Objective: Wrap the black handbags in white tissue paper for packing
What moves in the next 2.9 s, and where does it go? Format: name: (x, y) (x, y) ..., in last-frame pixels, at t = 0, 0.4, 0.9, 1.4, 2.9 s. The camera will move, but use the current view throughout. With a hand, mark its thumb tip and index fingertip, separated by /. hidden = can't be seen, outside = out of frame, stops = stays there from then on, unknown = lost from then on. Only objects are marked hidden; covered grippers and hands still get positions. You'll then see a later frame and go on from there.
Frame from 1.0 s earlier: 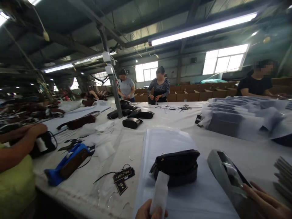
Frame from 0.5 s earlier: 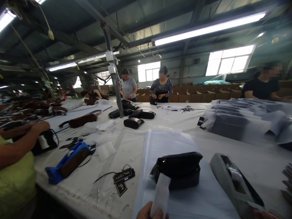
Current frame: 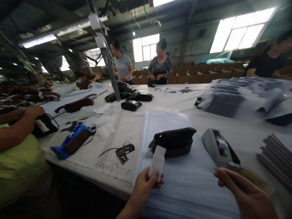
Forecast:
small white foam sleeve: (157, 162) (158, 164) (158, 165) (159, 169) (152, 150)
left hand: (158, 171)/(160, 175) (160, 173)/(161, 176) (158, 173)/(159, 171) (162, 178)/(158, 163) (146, 150)/(153, 141)
right hand: (212, 177)/(211, 176) (161, 174)/(161, 180) (163, 175)/(159, 176) (162, 178)/(158, 166) (190, 141)/(179, 131)

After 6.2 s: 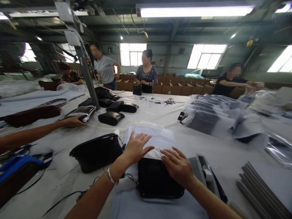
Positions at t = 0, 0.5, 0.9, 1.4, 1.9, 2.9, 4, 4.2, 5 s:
white tissue paper sheet: (155, 152) (159, 162) (157, 166) (162, 170) (162, 171) (162, 179) (164, 180) (163, 175) (161, 172)
left hand: (153, 148)/(152, 137) (150, 170)/(154, 165) (151, 179)/(157, 175) (152, 191)/(157, 186) (159, 200)/(164, 185) (161, 200)/(162, 182) (157, 174)/(154, 175) (156, 170)/(152, 171) (161, 177)/(166, 171)
right hand: (165, 160)/(160, 159) (170, 170)/(164, 157) (172, 173)/(162, 164) (180, 189)/(168, 183) outside outside (177, 173)/(176, 172) (176, 169)/(174, 169) (181, 162)/(179, 159)

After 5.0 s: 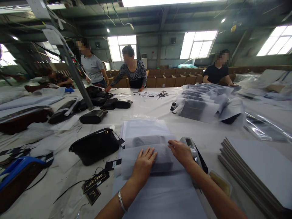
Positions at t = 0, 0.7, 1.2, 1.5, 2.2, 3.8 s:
piece of clear tape: hidden hidden (203, 178) (204, 178) (156, 142) hidden
right hand: (170, 145)/(169, 143) (201, 164)/(199, 166) (209, 186)/(207, 184) (208, 186)/(207, 185) (161, 147)/(153, 141) (208, 180)/(205, 176)

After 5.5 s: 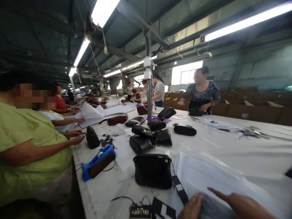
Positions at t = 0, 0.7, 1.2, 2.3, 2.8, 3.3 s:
black handbag: (214, 208) (214, 208) (214, 208) outside outside outside
white tissue paper sheet: (217, 204) outside outside outside outside outside
left hand: outside/(201, 194) outside/(230, 216) outside/(220, 213) outside (195, 173)/(196, 159) (156, 178)/(154, 165)
right hand: (220, 218)/(207, 185) outside outside outside unknown

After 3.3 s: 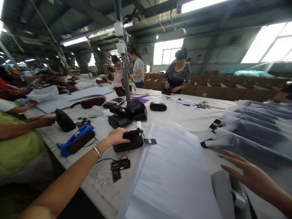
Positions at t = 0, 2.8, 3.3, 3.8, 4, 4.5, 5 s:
black handbag: (251, 155) (255, 145) (255, 147) (259, 151) stops
black handbag: (129, 141) hidden hidden hidden (163, 174) (175, 180) (177, 172)
white tissue paper sheet: (251, 155) (259, 145) (259, 147) (262, 152) stops
right hand: (224, 166)/(218, 156) (250, 143)/(248, 145) (239, 151)/(242, 152) (230, 157)/(225, 152) (203, 195)/(194, 175) (193, 189)/(184, 182) (196, 171)/(186, 172)

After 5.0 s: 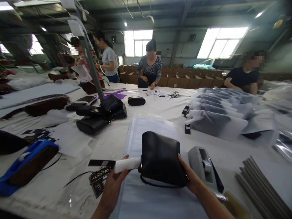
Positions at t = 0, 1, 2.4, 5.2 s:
black handbag: (162, 159) (155, 154) stops
left hand: (126, 168)/(125, 159) (135, 210)/(134, 197) outside unknown
right hand: (177, 155)/(170, 158) (184, 218)/(178, 195) outside (168, 135)/(166, 134)

